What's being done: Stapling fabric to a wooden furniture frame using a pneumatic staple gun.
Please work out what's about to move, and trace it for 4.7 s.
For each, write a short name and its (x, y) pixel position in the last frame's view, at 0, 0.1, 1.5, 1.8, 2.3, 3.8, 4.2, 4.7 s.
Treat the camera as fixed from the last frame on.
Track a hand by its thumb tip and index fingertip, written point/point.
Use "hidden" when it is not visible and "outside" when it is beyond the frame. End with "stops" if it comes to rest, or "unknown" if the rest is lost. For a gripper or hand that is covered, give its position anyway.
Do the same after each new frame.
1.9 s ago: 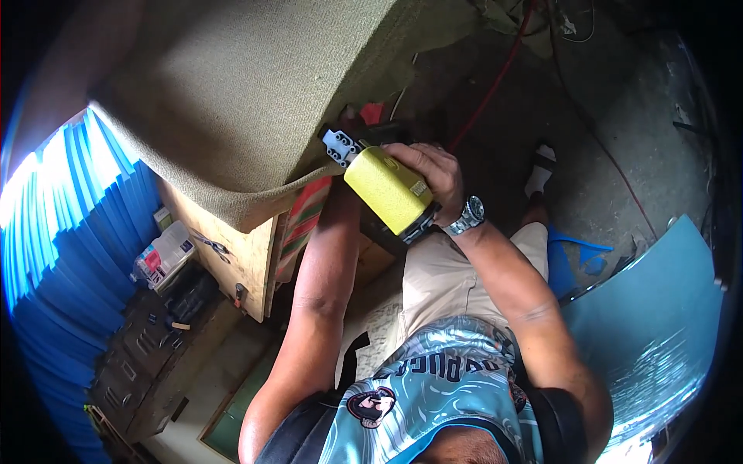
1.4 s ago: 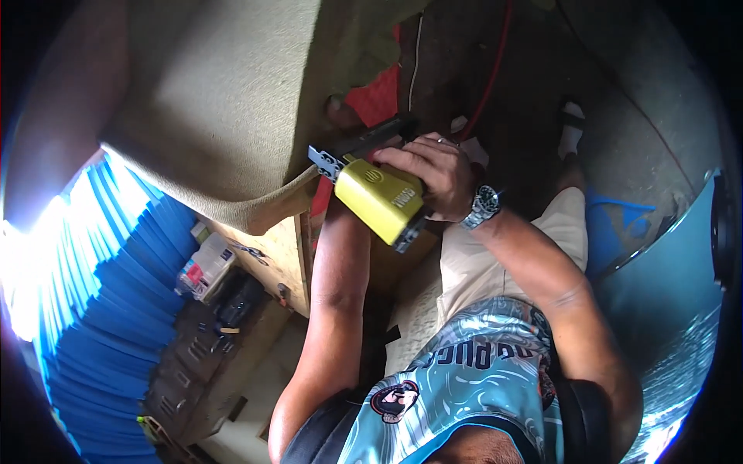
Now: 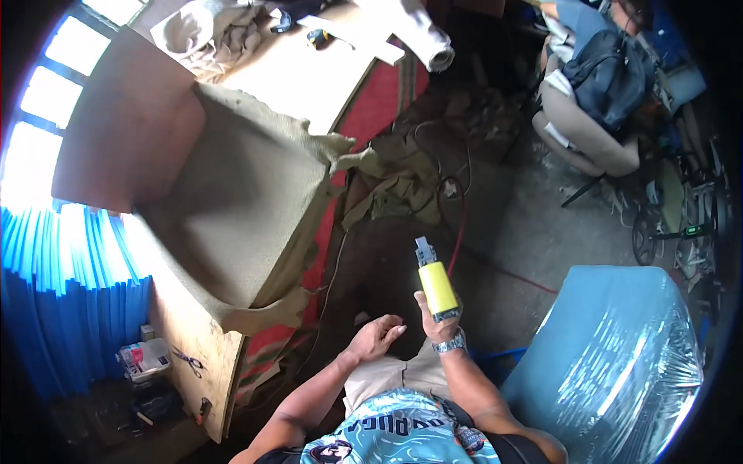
yellow pneumatic staple gun: (437, 287) (434, 278) (362, 313) (363, 304) hidden hidden hidden hidden
clear plastic bottle with blue cap: (144, 354) (144, 354) (137, 341) (144, 362) (146, 385) (155, 385) stops
small green and white staple box: (147, 333) (147, 333) (147, 333) (147, 333) (147, 333) (160, 303) (151, 306) (152, 310)
left hand: (404, 327)/(400, 320) (399, 328)/(395, 320) (153, 321)/(152, 338) (160, 343)/(164, 348) (165, 370)/(165, 387) (173, 309)/(161, 303) (167, 300)/(158, 294) (140, 287)/(140, 276)
right hand: (415, 294)/(426, 284) (413, 287)/(427, 274) (371, 328)/(371, 313) (368, 319)/(375, 306) (354, 307)/(357, 295) (346, 325)/(350, 312) (340, 334)/(343, 320) (314, 342)/(324, 329)

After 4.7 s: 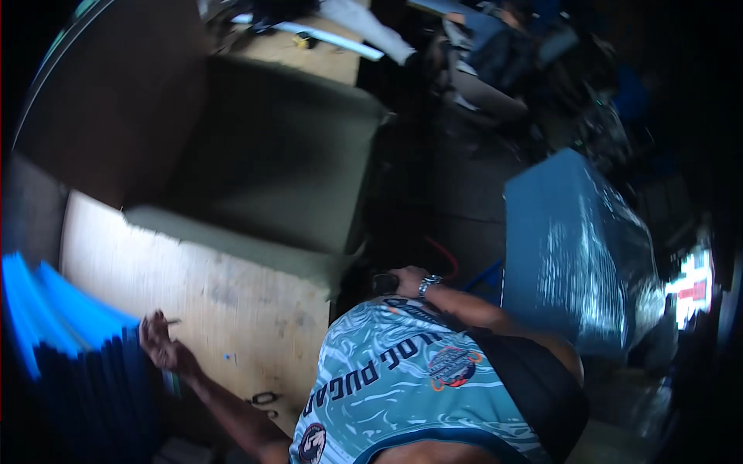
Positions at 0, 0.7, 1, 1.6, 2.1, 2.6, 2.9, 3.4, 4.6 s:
yellow pneumatic staple gun: hidden (461, 194) (465, 183) (473, 158) (447, 161) (438, 165) (440, 157) (443, 154) (460, 208)
strip of metal staples: (169, 322) (401, 206) (409, 196) (424, 176) (437, 159) (422, 170) hidden hidden hidden
left hand: (157, 333)/(147, 320) (420, 218)/(402, 191) (438, 205)/(423, 195) (427, 167)/(422, 164) (428, 150)/(417, 145) (425, 170)/(413, 161) (403, 200)/(389, 193) (407, 185)/(393, 172) (353, 248)/(349, 247)
right hand: (390, 290)/(388, 278) (465, 198)/(443, 189) (468, 184)/(454, 186) (494, 153)/(457, 151) (465, 155)/(433, 159) (454, 159)/(421, 165) (460, 152)/(427, 156) (446, 158)/(424, 159) (457, 223)/(457, 227)

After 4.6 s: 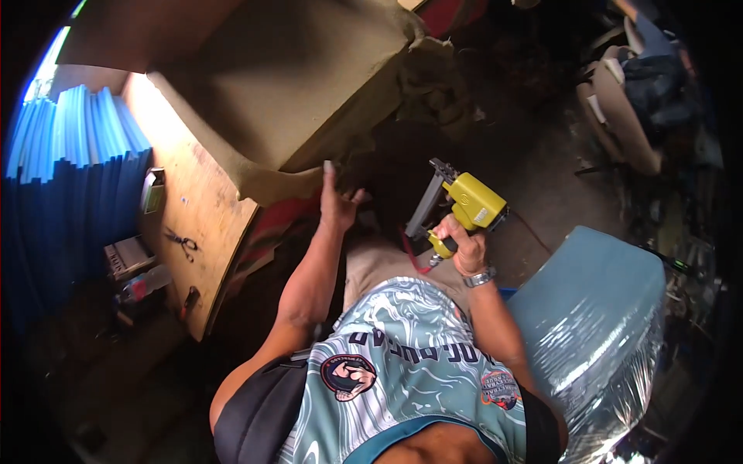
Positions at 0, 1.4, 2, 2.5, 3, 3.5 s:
yellow pneumatic staple gun: (467, 205) (398, 187) (384, 192) (364, 207) (400, 213) (363, 111)
left hand: (328, 168)/(340, 165) (351, 157)/(352, 166) (349, 168)/(342, 151) (327, 178)/(324, 174) (342, 196)/(329, 184) (369, 252)/(367, 249)
right hand: (447, 220)/(445, 223) (399, 199)/(399, 168) (385, 202)/(389, 173) (365, 213)/(370, 184) (411, 231)/(411, 200) (388, 156)/(369, 110)

